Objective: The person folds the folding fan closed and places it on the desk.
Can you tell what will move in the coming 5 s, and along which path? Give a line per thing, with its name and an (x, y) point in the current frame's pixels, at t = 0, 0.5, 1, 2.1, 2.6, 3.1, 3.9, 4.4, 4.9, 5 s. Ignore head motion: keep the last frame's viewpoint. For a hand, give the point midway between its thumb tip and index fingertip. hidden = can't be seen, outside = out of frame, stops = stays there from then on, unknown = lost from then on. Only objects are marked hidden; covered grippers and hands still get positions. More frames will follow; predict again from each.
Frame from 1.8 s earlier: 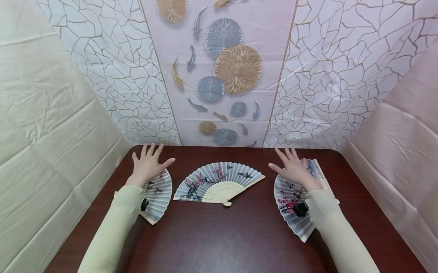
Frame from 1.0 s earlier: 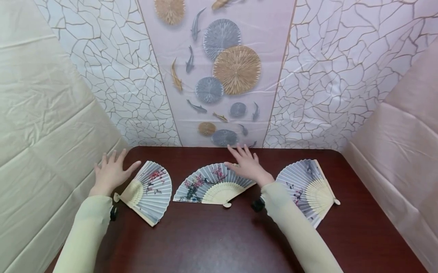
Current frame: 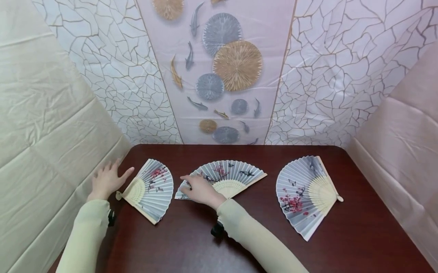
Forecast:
folding fan with red blossoms: (149, 190) (149, 190) (150, 189) (150, 190) (150, 189) (147, 186) (138, 163) (143, 147) (148, 137) (149, 135)
left hand: (132, 162) (136, 168) (138, 177) (137, 183) (137, 182) unknown
right hand: (185, 182) (169, 204) (157, 219) (169, 217) (172, 213) (175, 206) (181, 178) (193, 163) (201, 154) (204, 151)

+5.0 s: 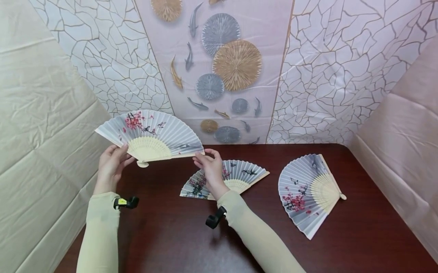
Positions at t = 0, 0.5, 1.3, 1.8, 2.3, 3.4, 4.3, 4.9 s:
folding fan with red blossoms: (149, 136) (155, 124) (179, 109) (190, 106) (205, 107) (218, 105) (227, 109) (226, 109)
left hand: (133, 144) (138, 136) (158, 127) (167, 130) (179, 132) (194, 135) (203, 136) (203, 135)
right hand: (205, 151) (214, 140) (246, 131) (261, 132) (271, 134) (255, 136) (256, 140) (256, 140)

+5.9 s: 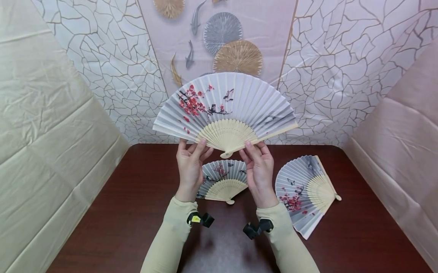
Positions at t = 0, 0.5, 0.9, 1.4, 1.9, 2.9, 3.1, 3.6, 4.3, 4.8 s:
folding fan with red blossoms: (226, 111) (226, 113) (226, 115) (228, 117) (228, 120) (229, 125) (229, 126) (228, 129) (228, 134) (227, 135)
left hand: (204, 135) (205, 135) (206, 135) (208, 136) (210, 138) (215, 142) (215, 143) (215, 144) (216, 148) (216, 149)
right hand: (254, 142) (253, 142) (254, 144) (254, 145) (253, 146) (251, 150) (250, 151) (248, 152) (247, 156) (245, 157)

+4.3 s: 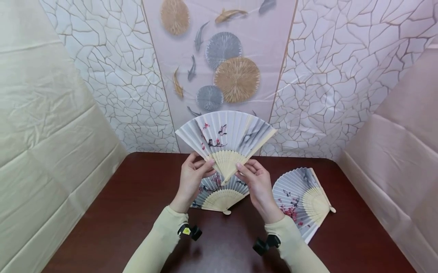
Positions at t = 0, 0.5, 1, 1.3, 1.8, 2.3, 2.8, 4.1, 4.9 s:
folding fan with red blossoms: (227, 143) (226, 144) (225, 147) (226, 149) (226, 149) (225, 150) (224, 152) (226, 157) (225, 158)
left hand: (215, 155) (215, 157) (217, 159) (218, 161) (219, 161) (220, 162) (220, 163) (224, 167) (222, 167)
right hand: (245, 164) (243, 165) (242, 167) (241, 168) (240, 169) (239, 169) (238, 170) (234, 174) (232, 175)

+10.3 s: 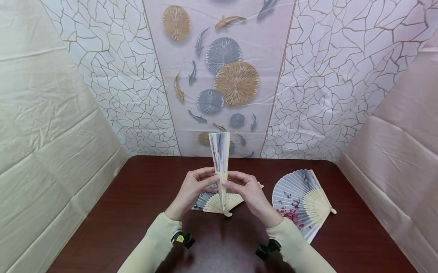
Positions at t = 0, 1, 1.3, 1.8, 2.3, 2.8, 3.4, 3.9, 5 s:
folding fan with red blossoms: (221, 166) (220, 166) (218, 167) (215, 164) (203, 152) (187, 146) (165, 140) (152, 145) (150, 173)
left hand: (224, 172) (223, 172) (223, 173) (220, 169) (207, 158) (191, 151) (163, 136) (147, 130) (145, 153)
right hand: (226, 177) (225, 177) (224, 177) (222, 180) (217, 184) (202, 182) (183, 172) (172, 172) (165, 192)

